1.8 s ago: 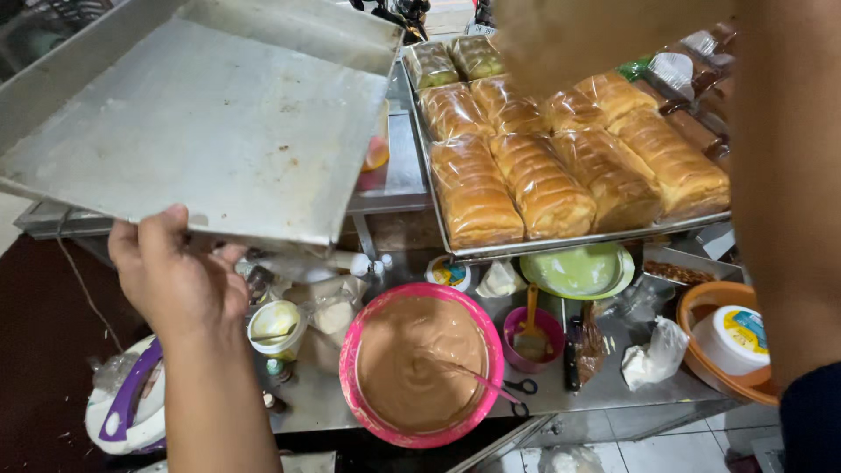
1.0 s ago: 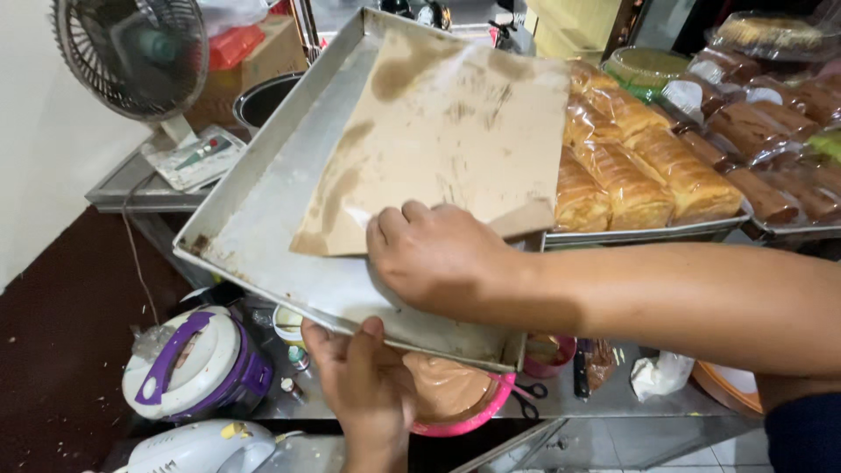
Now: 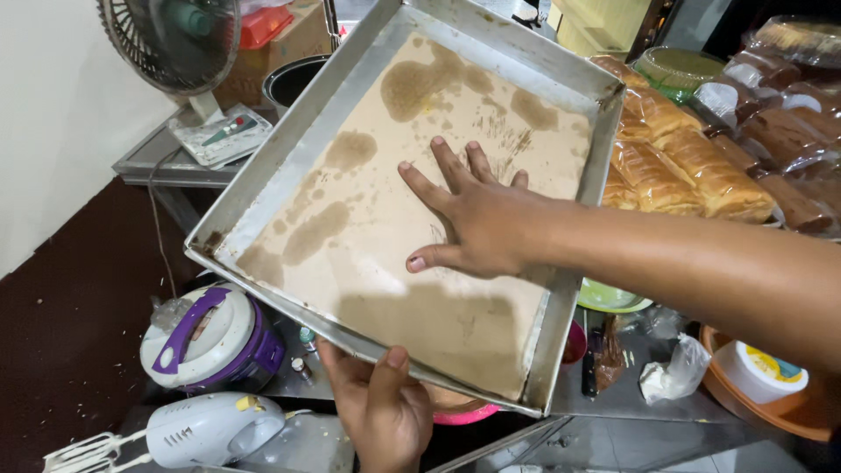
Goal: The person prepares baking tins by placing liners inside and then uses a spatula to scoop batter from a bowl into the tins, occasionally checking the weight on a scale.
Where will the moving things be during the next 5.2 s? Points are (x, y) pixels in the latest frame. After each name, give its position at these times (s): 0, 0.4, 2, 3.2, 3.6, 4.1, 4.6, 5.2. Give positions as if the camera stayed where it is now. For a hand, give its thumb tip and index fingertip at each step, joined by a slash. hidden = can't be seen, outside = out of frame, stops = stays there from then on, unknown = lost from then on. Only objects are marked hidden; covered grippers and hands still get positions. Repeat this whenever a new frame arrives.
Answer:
large square metal baking tray: (414, 208) (423, 217) (619, 291) (770, 388) (766, 363) stops
large grease-stained brown paper liner: (414, 210) (416, 211) (632, 273) (767, 386) (766, 363) stops
small brown baking paper sheet: (349, 323) (349, 323) (349, 323) (349, 323) (349, 323) (349, 323) (349, 323) (354, 300)
right hand: (404, 262)/(401, 161) (408, 248)/(408, 154) outside (828, 447)/(838, 468) (650, 347)/(654, 347) (575, 340)/(572, 335) (465, 294)/(458, 291) (340, 302)/(344, 290)

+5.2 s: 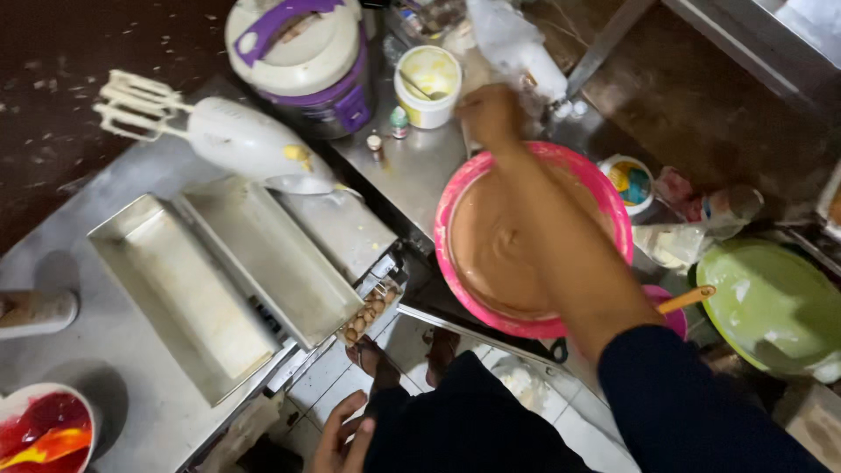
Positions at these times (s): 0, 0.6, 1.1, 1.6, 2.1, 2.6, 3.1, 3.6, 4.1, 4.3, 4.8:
small brown baking paper sheet: (478, 118) (318, 353) (322, 383) (293, 413) (324, 395) (308, 388) (287, 407) (259, 372) (327, 368) (381, 357) (403, 326)
black-handled scissors: (552, 349) (552, 349) (552, 349) (552, 349) (552, 349) (552, 349) (552, 349) (552, 349) (552, 349) (552, 349) (581, 354)
left hand: (373, 419)/(365, 400) (300, 348)/(304, 318) (316, 379)/(322, 355) (304, 409)/(302, 402) (306, 391)/(313, 374) (288, 378)/(295, 356) (303, 391)/(314, 366) (247, 374)/(260, 350) (320, 381)/(313, 373) (355, 373)/(362, 358) (382, 353)/(376, 334)
right hand: (463, 111)/(476, 100) (352, 438)/(360, 419) (365, 339)/(366, 311) (336, 388)/(327, 374) (371, 349)/(373, 326) (345, 351)/(352, 340) (324, 360)/(317, 354) (327, 364)/(320, 339) (373, 353)/(378, 359) (437, 350)/(436, 341) (574, 370)/(585, 361)

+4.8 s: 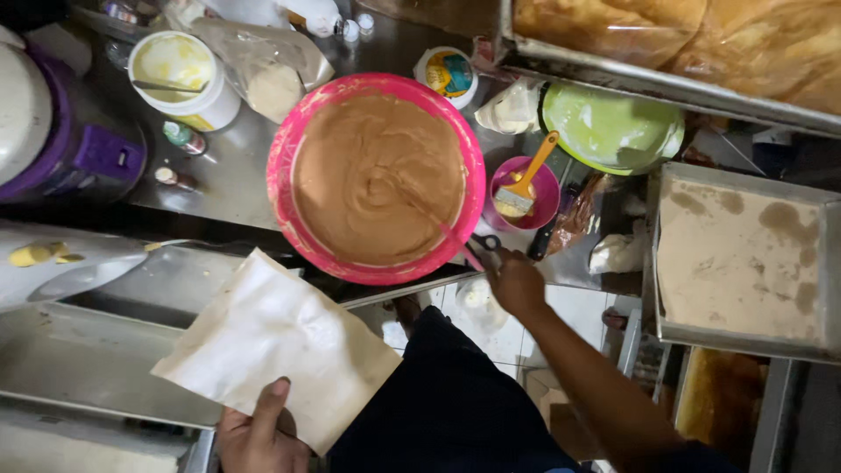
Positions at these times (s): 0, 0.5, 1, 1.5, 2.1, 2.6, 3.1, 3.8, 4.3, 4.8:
small brown baking paper sheet: (279, 349) (248, 362) (151, 422) outside (124, 472) (113, 465) outside outside outside outside
black-handled scissors: (486, 250) (489, 273) (423, 417) (323, 468) (308, 458) (304, 446) (279, 468) outside outside outside
left hand: (281, 382)/(269, 367) (256, 391)/(228, 379) (163, 463)/outside outside outside outside outside outside outside outside
right hand: (487, 267)/(493, 252) (494, 286)/(496, 268) (442, 451)/(435, 424) outside outside outside outside outside outside outside

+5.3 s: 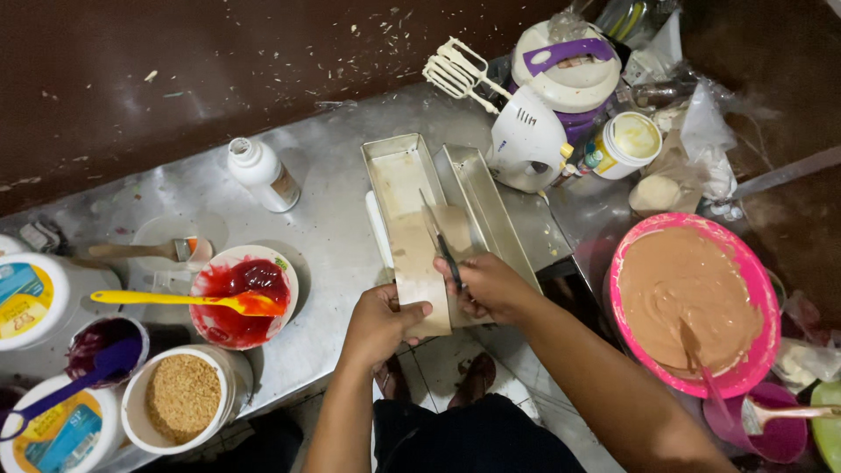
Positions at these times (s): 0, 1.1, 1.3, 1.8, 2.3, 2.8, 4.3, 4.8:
small brown baking paper sheet: (420, 273) (338, 290) (324, 302) (339, 324) (342, 323) (343, 311) (371, 332) (369, 338)
long brown baking paper strip: (455, 236) (429, 210) (407, 187) (402, 198) (403, 199) (405, 206) stops
black-handled scissors: (443, 246) (431, 207) (409, 196) (411, 215) (414, 217) (448, 269) (406, 357) (397, 349)
left hand: (428, 304)/(421, 299) (336, 301)/(328, 324) (321, 321)/(326, 328) (331, 337)/(339, 331) (336, 337)/(344, 334) (342, 338)/(344, 322) (355, 345)/(356, 352) (354, 345)/(355, 345)
right hand: (437, 260)/(450, 291) (457, 237)/(467, 231) (430, 224)/(438, 216) (436, 238)/(441, 239) (438, 239)/(443, 237) (446, 309)/(465, 300) (405, 404)/(427, 398) (402, 380)/(427, 378)

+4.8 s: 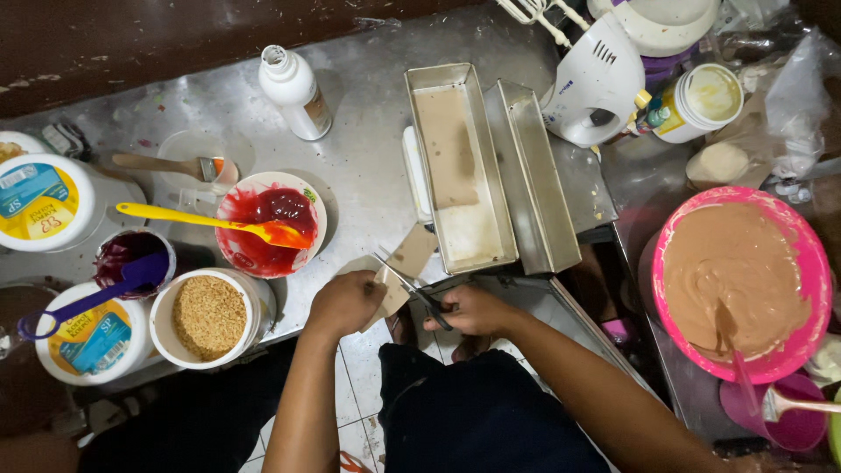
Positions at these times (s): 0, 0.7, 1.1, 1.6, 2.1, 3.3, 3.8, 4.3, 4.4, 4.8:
small brown baking paper sheet: (394, 282) (380, 260) (368, 254) (361, 262) (358, 273) (427, 316) (424, 304) (477, 240) (479, 243) (489, 241)
black-handled scissors: (423, 297) (482, 343) (541, 359) (557, 352) (504, 344) (471, 330) (497, 340) (551, 357) stops
left hand: (382, 288)/(381, 288) (387, 261)/(387, 242) (391, 245)/(396, 247) (442, 330)/(455, 322) (363, 284)/(336, 276) (404, 310)/(394, 303) (400, 291)/(403, 288) (465, 208)/(490, 214) (468, 217)/(488, 218) (488, 228)/(468, 243)
right hand: (426, 327)/(451, 329) (493, 379)/(511, 367) (539, 391)/(570, 381) (554, 391)/(580, 387) (524, 370)/(533, 359) (470, 374)/(492, 368) (504, 374)/(527, 366) (543, 388)/(571, 383) stops

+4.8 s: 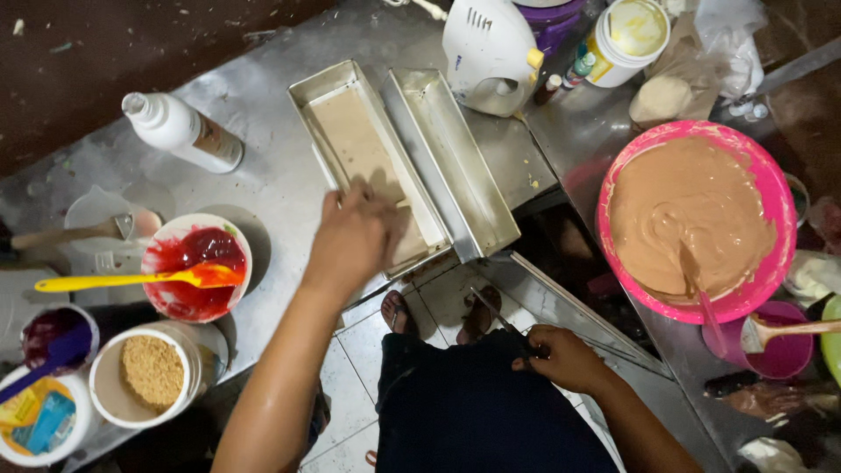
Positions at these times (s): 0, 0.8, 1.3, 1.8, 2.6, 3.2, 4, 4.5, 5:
small brown baking paper offcut: hidden hidden hidden hidden hidden hidden (399, 286) (393, 294) (444, 367)
black-handled scissors: (518, 336) (505, 343) (511, 337) (516, 335) (505, 393) outside hidden hidden (490, 438)
left hand: (404, 226)/(388, 246) (380, 224)/(387, 208) (383, 226)/(386, 221) (387, 236)/(391, 207) (417, 241)/(389, 193) (399, 359)/(393, 347) (394, 289)/(389, 288) (390, 303)/(388, 305) (434, 363)/(435, 358)
right hand: (511, 369)/(541, 361) (495, 370)/(519, 364) (503, 366)/(525, 363) (511, 361)/(532, 358) (501, 419)/(523, 424) outside (444, 431)/(447, 428) (403, 338)/(405, 338) (483, 450)/(487, 450)

